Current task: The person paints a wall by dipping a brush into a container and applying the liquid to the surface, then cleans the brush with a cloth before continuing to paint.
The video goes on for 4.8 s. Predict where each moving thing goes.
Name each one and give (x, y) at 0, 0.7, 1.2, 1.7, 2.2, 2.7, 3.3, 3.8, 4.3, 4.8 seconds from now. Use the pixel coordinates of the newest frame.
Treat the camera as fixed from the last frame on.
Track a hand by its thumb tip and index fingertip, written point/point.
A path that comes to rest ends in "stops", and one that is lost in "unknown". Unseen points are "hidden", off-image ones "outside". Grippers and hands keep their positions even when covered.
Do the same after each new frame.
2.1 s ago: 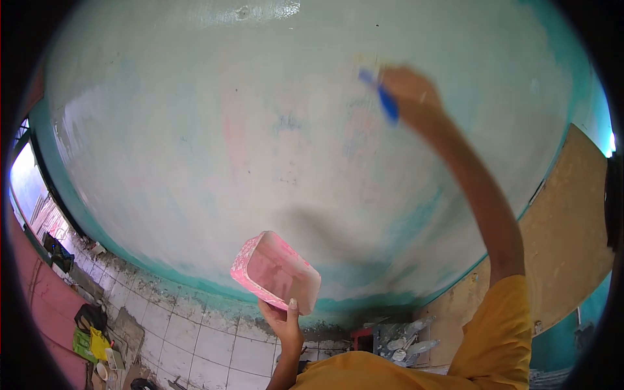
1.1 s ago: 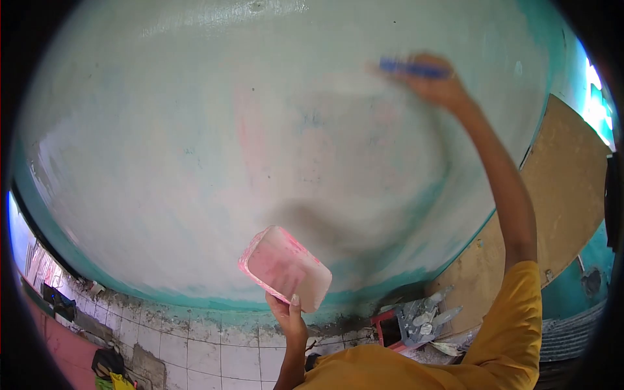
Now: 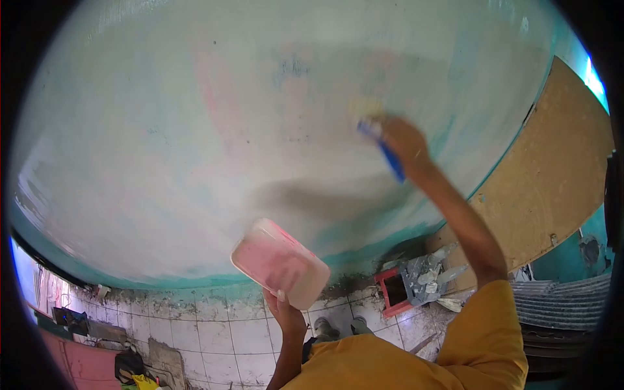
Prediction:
pink plastic paint container: (281, 264) (281, 262) (285, 257) (284, 252) (292, 248) (307, 250) (358, 242) (421, 265) (424, 275) (419, 264)
blue-handled paintbrush: (377, 139) (370, 175) (416, 74) (407, 130) (391, 183) (403, 171) (425, 246) (461, 282) (445, 264) (429, 243)
left hand: (280, 290)/(271, 270) (283, 290)/(273, 270) (285, 285)/(275, 266) (285, 279)/(275, 262) (291, 275)/(281, 259) (308, 277)/(297, 262) (352, 261)/(346, 250) (420, 281)/(410, 275) (421, 284)/(413, 281) (414, 264)/(407, 259)
right hand: (382, 136)/(369, 125) (372, 172)/(366, 163) (416, 76)/(412, 65) (408, 134)/(400, 123) (392, 184)/(388, 176) (401, 166)/(398, 158) (427, 240)/(423, 235) (460, 280)/(457, 275) (444, 262)/(448, 266) (427, 242)/(431, 246)

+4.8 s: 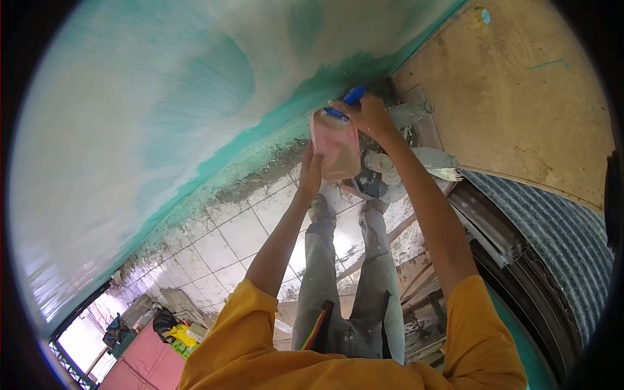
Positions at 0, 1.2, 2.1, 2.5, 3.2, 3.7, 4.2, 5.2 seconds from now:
pink plastic paint container: (335, 144) (351, 155) (365, 165) (368, 166) (367, 170) stops
blue-handled paintbrush: (342, 106) (358, 124) (364, 134) (366, 135) (362, 139) (361, 142) stops
whitish paint-smeared plastic bag: hidden (406, 144) (406, 144) (398, 167) (406, 210) (402, 231) (390, 221) (385, 228)
small whitish plastic cup: (383, 167) (386, 161) (390, 141) stops
left hand: (320, 151)/(314, 136) (328, 159)/(335, 154) (349, 173)/(344, 162) (350, 173)/(346, 167) (351, 180)/(351, 171) (358, 190)/(348, 180) (392, 222)/(392, 215) (385, 243)/(377, 219)
right hand: (334, 106)/(352, 109) (382, 170)/(394, 155) (397, 186)/(409, 175) (388, 175)/(403, 173) (408, 212)/(406, 203) (395, 227)/(396, 220) (392, 246)/(394, 221) (376, 229)/(366, 225)

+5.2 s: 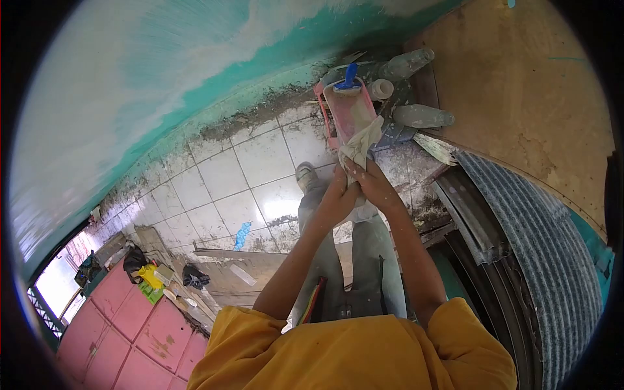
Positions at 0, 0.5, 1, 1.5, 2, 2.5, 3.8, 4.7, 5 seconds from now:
whitish paint-smeared plastic bag: (356, 158) (354, 161) (354, 161) (353, 166) (353, 173) (352, 177) (345, 178) (342, 188) (345, 182)
left hand: (355, 181)/(351, 155) (333, 157)/(356, 159) (346, 167)/(356, 165) (345, 159)/(359, 159) (354, 162)/(360, 172) (344, 162)/(362, 166) (348, 160)/(359, 160) (345, 170)/(343, 177) (348, 164)/(355, 173)
right hand: (347, 161)/(338, 159) (349, 168)/(343, 158) (348, 165)/(341, 163) (351, 159)/(340, 160) (347, 156)/(344, 169) (350, 152)/(337, 158) (349, 150)/(338, 155) (344, 144)/(337, 154) (349, 139)/(344, 155)

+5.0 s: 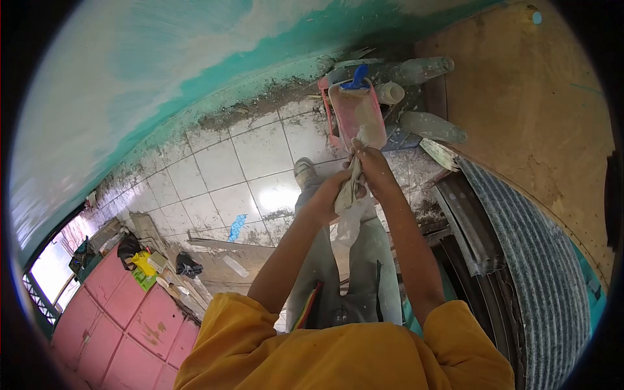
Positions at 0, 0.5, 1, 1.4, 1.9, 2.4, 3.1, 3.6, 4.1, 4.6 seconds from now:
whitish paint-smeared plastic bag: (350, 191) (360, 188) (361, 200) (359, 202) (360, 196) (364, 192) (359, 191) (359, 195) (360, 184) (356, 179)
left hand: (354, 170)/(360, 181) (357, 157)/(370, 166) (354, 158)/(354, 170) (353, 166)/(364, 179) (359, 154)/(368, 176) (361, 155)/(369, 175) (358, 150)/(367, 171) (360, 158)/(363, 180) (358, 159)/(360, 180) (356, 160)/(359, 176)
right hand: (356, 143)/(349, 160) (380, 147)/(353, 144) (360, 157)/(345, 159) (356, 154)/(346, 165) (361, 143)/(354, 149) (377, 130)/(359, 144) (368, 135)/(351, 144) (361, 140)/(353, 150) (357, 139)/(351, 142) (350, 146)/(349, 156)

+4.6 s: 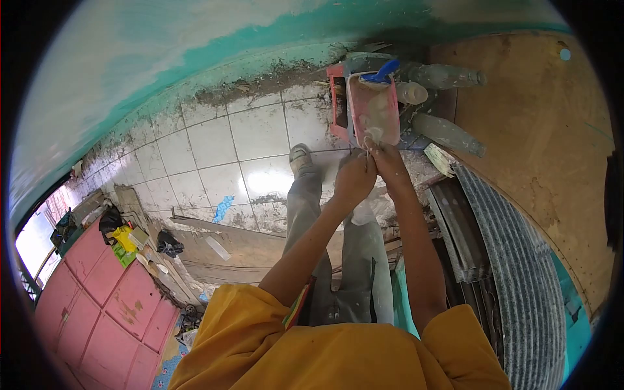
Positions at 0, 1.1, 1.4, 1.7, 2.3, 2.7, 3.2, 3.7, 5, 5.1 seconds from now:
whitish paint-smeared plastic bag: (369, 175) (362, 162) (360, 162) (356, 162) (353, 161) (348, 160) (352, 162) (352, 166) (416, 176) (426, 181)
left hand: (373, 157)/(372, 173) (375, 170)/(362, 176) (375, 169)/(363, 180) (374, 169)/(363, 178) (372, 171)/(364, 181) (374, 170)/(366, 178) (375, 174)/(367, 181) (377, 181)/(370, 186) (394, 175)/(388, 180) (398, 176)/(392, 180)
right hand: (368, 141)/(363, 151) (375, 137)/(370, 150) (375, 136)/(374, 147) (374, 132)/(375, 143) (374, 126)/(372, 138) (372, 129)/(367, 144) (374, 145)/(388, 145) (378, 140)/(384, 146) (398, 158)/(401, 160) (404, 153)/(408, 154)

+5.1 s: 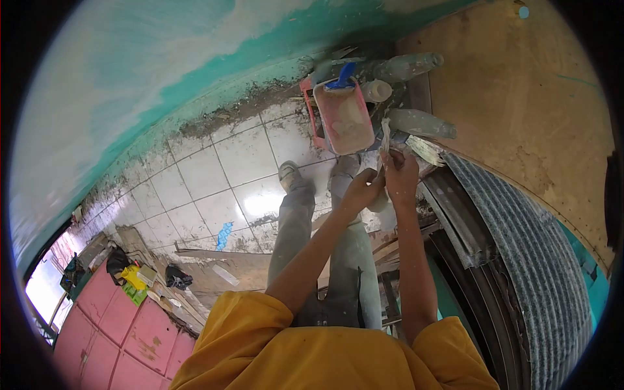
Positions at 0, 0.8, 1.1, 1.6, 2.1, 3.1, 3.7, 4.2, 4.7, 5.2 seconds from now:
whitish paint-smeared plastic bag: (380, 175) (379, 143) (376, 136) (377, 129) (375, 111) stops
small whitish plastic cup: (376, 91) (376, 91) (376, 91) (376, 91) (376, 91) (391, 105) (375, 147) (365, 152) stops
left hand: (381, 175)/(377, 181) (384, 157)/(380, 141) (378, 153)/(375, 138) (376, 153)/(371, 135) (369, 151)/(368, 141) (372, 158)/(368, 150) (360, 168)/(352, 159) (352, 169)/(350, 158) (348, 170)/(348, 158) (344, 170)/(344, 160)
right hand: (383, 151)/(387, 152) (381, 131)/(385, 134) (380, 132)/(383, 132) (380, 133)/(387, 125) (370, 111)/(396, 93) (379, 111)/(399, 99) (369, 159)/(383, 140) (357, 164)/(372, 150) (355, 165)/(371, 155) (356, 165)/(372, 155)

